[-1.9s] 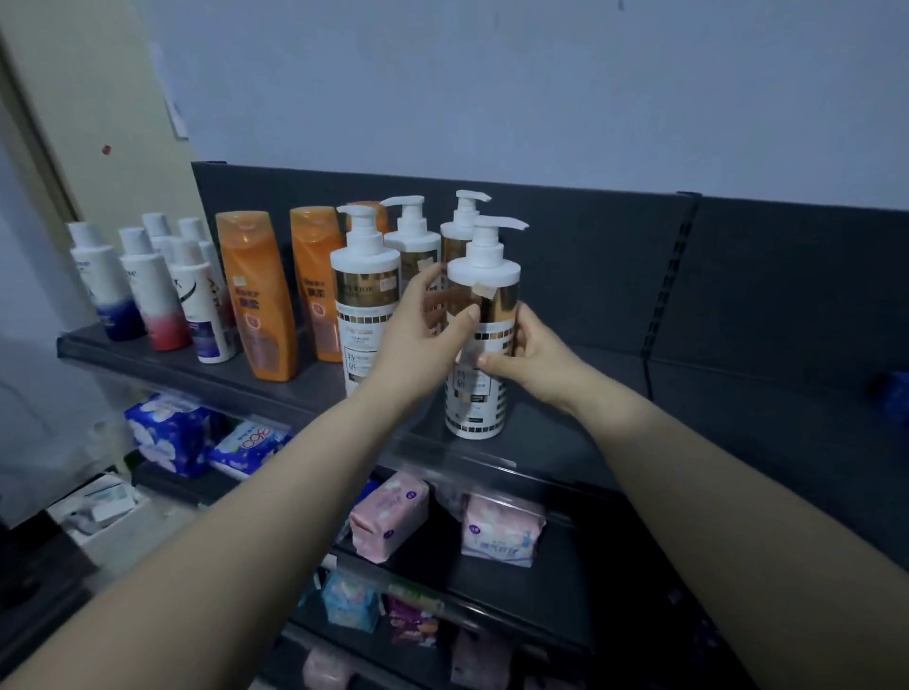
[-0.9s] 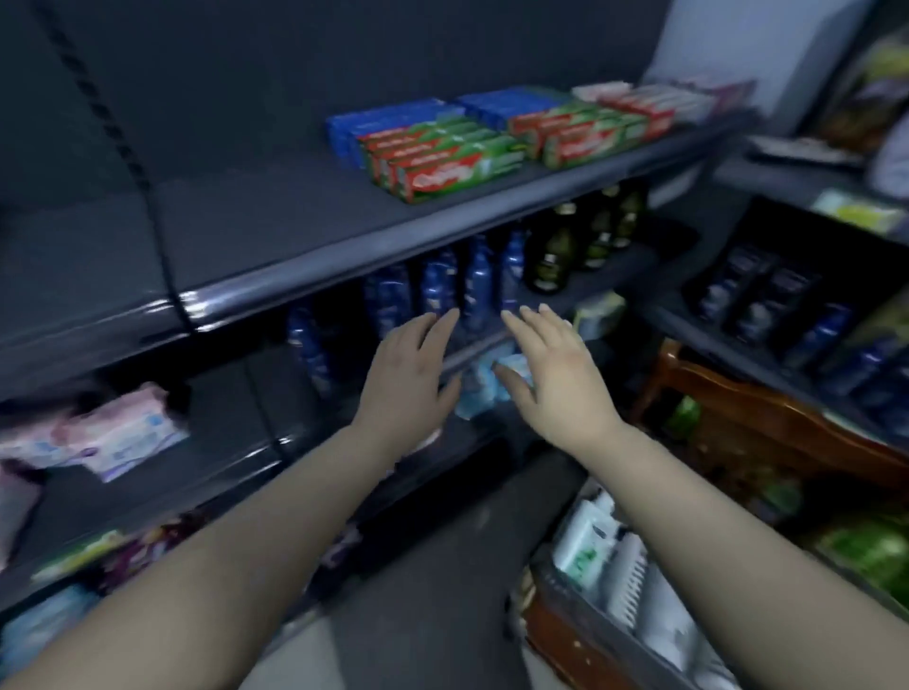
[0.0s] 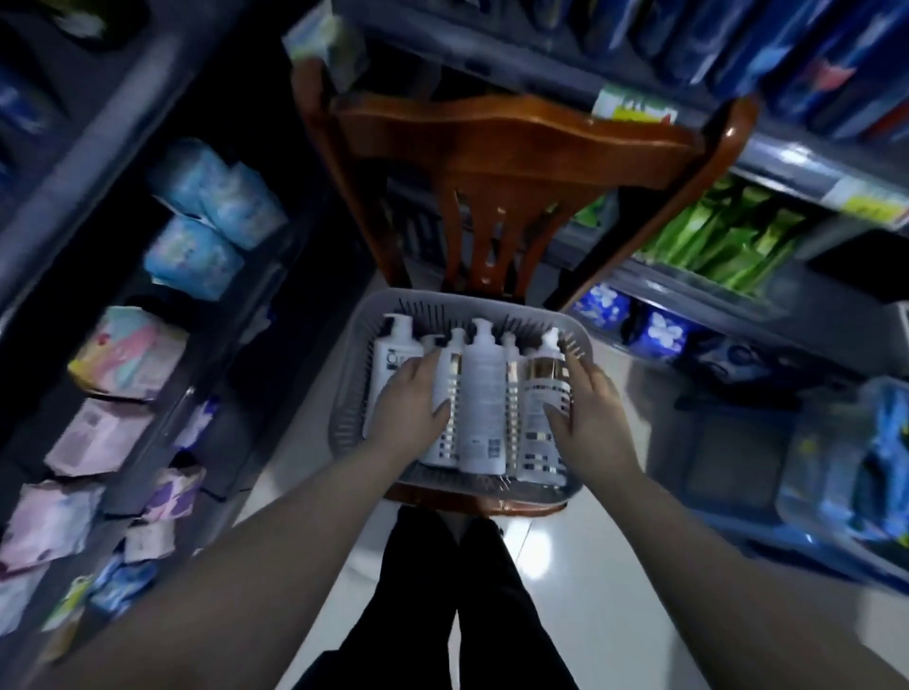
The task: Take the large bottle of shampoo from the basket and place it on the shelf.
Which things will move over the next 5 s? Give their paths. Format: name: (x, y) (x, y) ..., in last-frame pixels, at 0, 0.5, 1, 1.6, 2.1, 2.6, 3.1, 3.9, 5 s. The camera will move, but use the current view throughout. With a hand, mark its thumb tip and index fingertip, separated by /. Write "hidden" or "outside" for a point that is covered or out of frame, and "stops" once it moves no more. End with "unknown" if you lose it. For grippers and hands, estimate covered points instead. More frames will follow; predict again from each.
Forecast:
white and gold pump bottle: (544, 413) (544, 413) (547, 401) (533, 409) (439, 328) hidden hidden hidden hidden
white and gold pump bottle: (483, 403) (483, 403) (481, 401) (453, 396) (236, 390) hidden hidden hidden hidden
left hand: (449, 399)/(433, 343) (510, 394)/(464, 338) (509, 391)/(462, 334) (458, 387)/(437, 347) (200, 382)/(224, 315) unknown
right hand: (549, 405)/(568, 351) (527, 415)/(556, 371) (519, 404)/(558, 361) (502, 399)/(540, 369) (382, 381)/(414, 277) unknown

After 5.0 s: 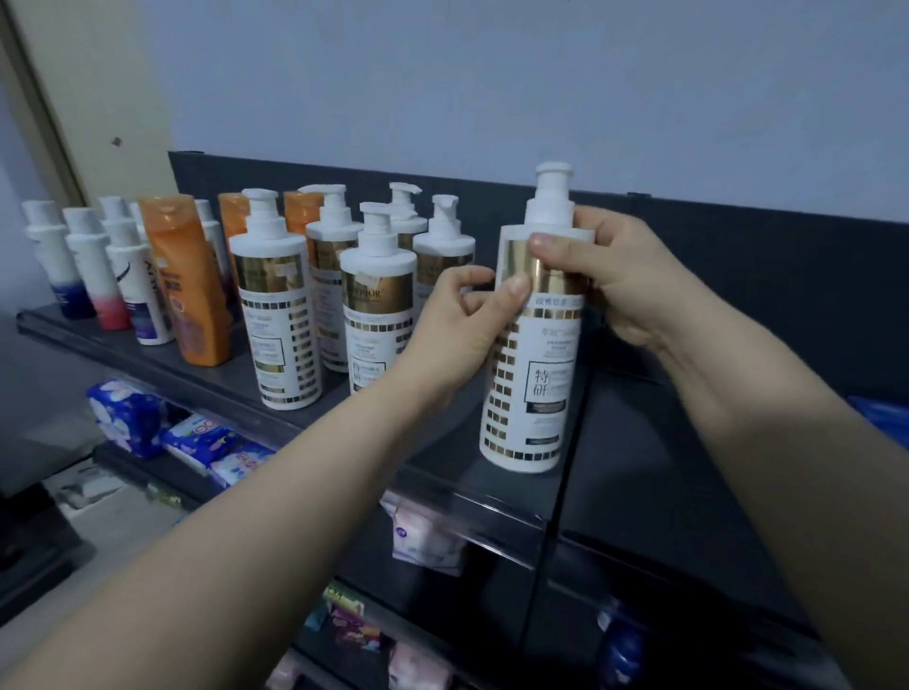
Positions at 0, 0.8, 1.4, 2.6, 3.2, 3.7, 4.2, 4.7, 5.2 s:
white and gold pump bottle: (537, 339) (488, 287) (482, 264) stops
left hand: (530, 281)/(497, 284) (462, 416)/(454, 383) (492, 457)/(494, 409) unknown
right hand: (525, 250)/(524, 237) (464, 247)/(492, 214) (537, 377)/(550, 336) unknown

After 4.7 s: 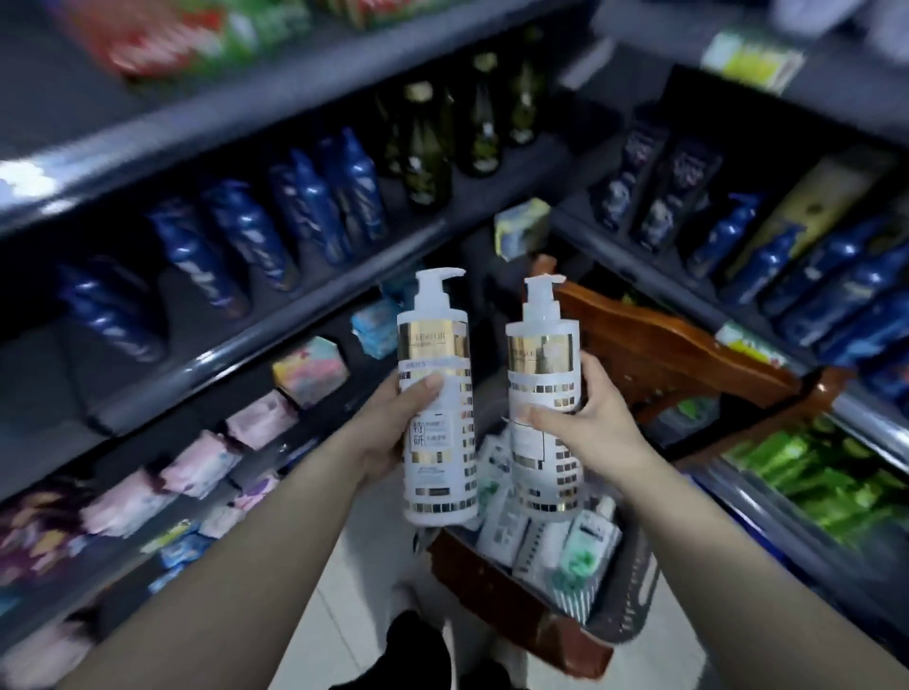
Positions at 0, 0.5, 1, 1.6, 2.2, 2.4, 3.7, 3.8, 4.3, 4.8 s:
white and gold pump bottle: (438, 408) outside outside outside outside outside hidden hidden hidden hidden
white and gold pump bottle: (545, 408) (89, 228) hidden outside outside outside stops
left hand: (442, 389)/(447, 378) (0, 249)/outside outside outside outside outside (514, 432)/(507, 371) (528, 460)/(523, 401) (501, 499)/(503, 449) (502, 484)/(499, 436)
right hand: (519, 411)/(551, 351) (143, 237)/(159, 133) outside outside outside outside (587, 426)/(603, 379) (614, 460)/(631, 419) (574, 527)/(590, 500) (538, 505)/(573, 484)

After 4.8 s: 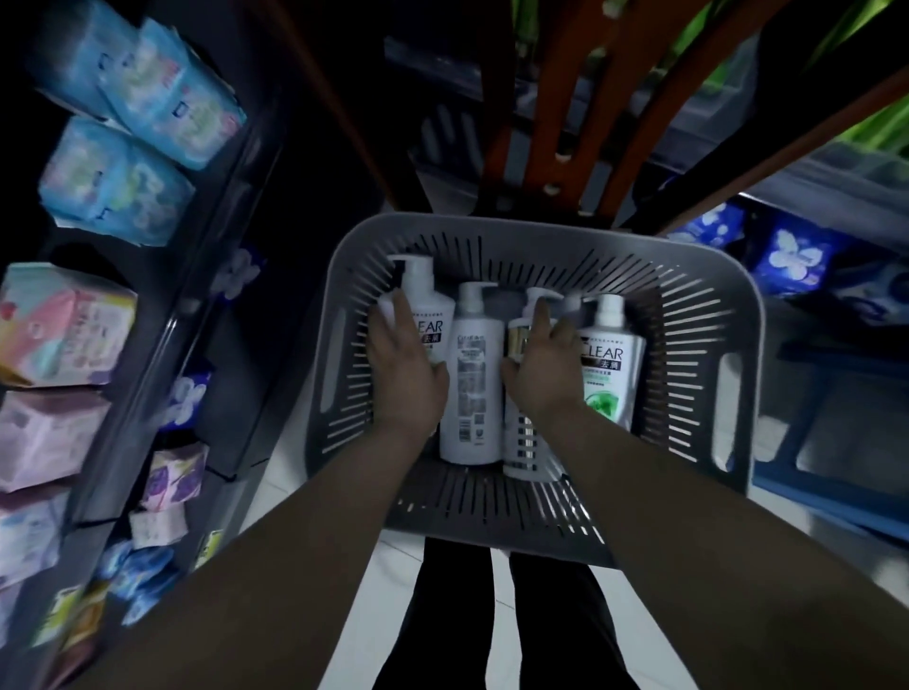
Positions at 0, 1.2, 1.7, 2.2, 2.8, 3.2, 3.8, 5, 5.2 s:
white and gold pump bottle: (530, 391) (510, 370) (461, 361) outside hidden hidden hidden hidden hidden
white and green Clear shampoo bottle: (604, 381) (598, 393) (579, 390) (463, 414) hidden hidden hidden hidden hidden
left hand: (436, 361)/(394, 290) (535, 396)/(501, 336) (491, 376)/(445, 319) outside unknown
right hand: (506, 356)/(547, 300) (574, 387)/(615, 356) (553, 399)/(589, 355) (383, 507)/(408, 194) unknown

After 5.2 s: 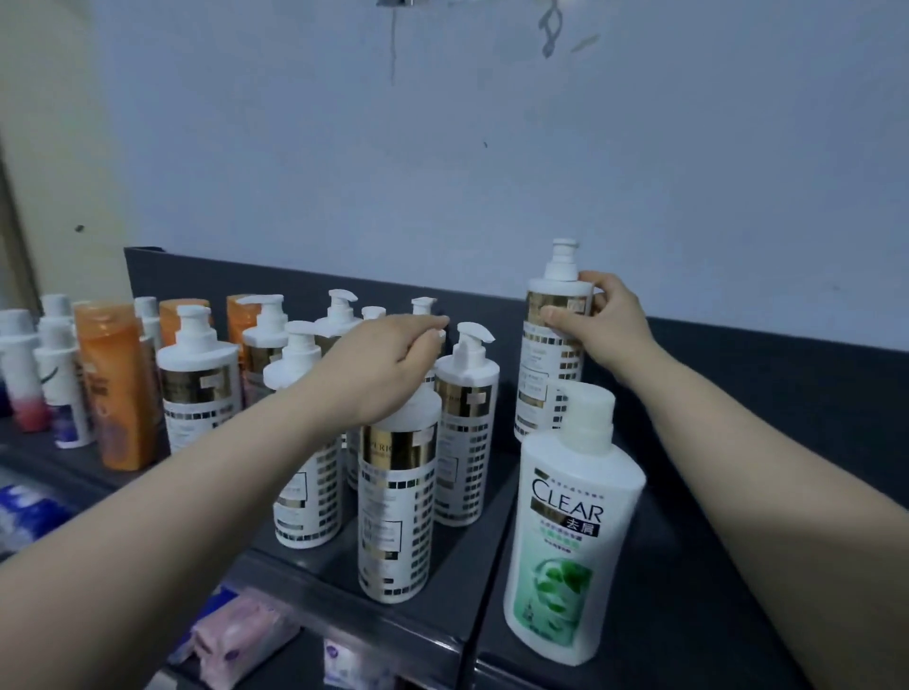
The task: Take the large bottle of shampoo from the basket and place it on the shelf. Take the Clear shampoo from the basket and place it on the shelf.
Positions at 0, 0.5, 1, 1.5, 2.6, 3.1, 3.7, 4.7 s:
white and gold pump bottle: (552, 349) (507, 404) (504, 412) stops
left hand: (433, 327)/(448, 312) (430, 326)/(451, 315) (505, 341)/(532, 306) outside/(706, 584) unknown
right hand: (542, 312)/(573, 277) (491, 379)/(515, 342) (615, 354)/(607, 321) outside/(851, 595) unknown

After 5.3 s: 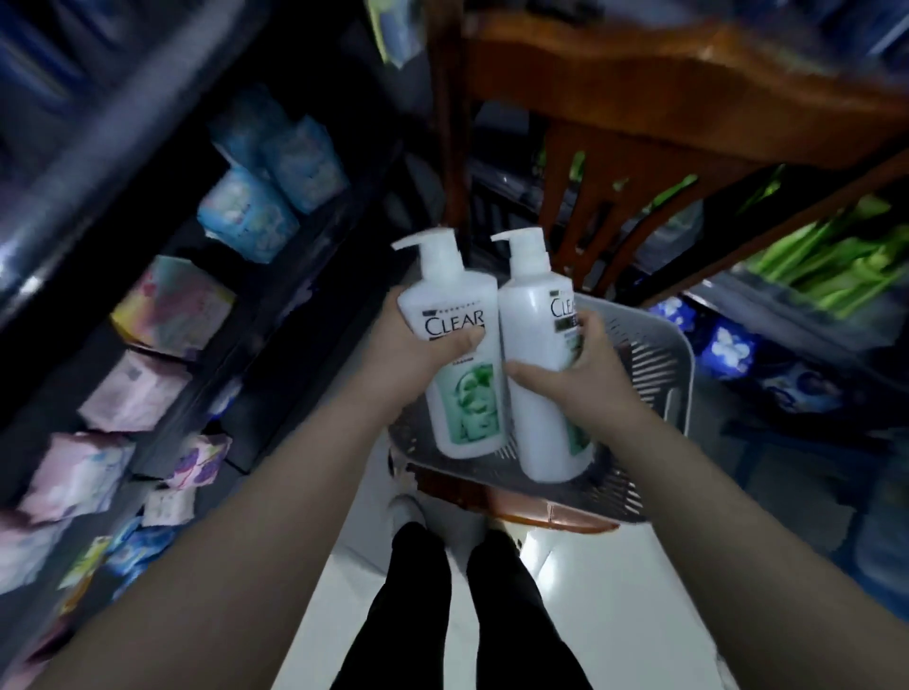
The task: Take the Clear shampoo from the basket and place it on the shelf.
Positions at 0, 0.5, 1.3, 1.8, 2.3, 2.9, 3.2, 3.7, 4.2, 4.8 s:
white and green Clear shampoo bottle: (547, 367) outside hidden hidden hidden hidden hidden hidden hidden hidden

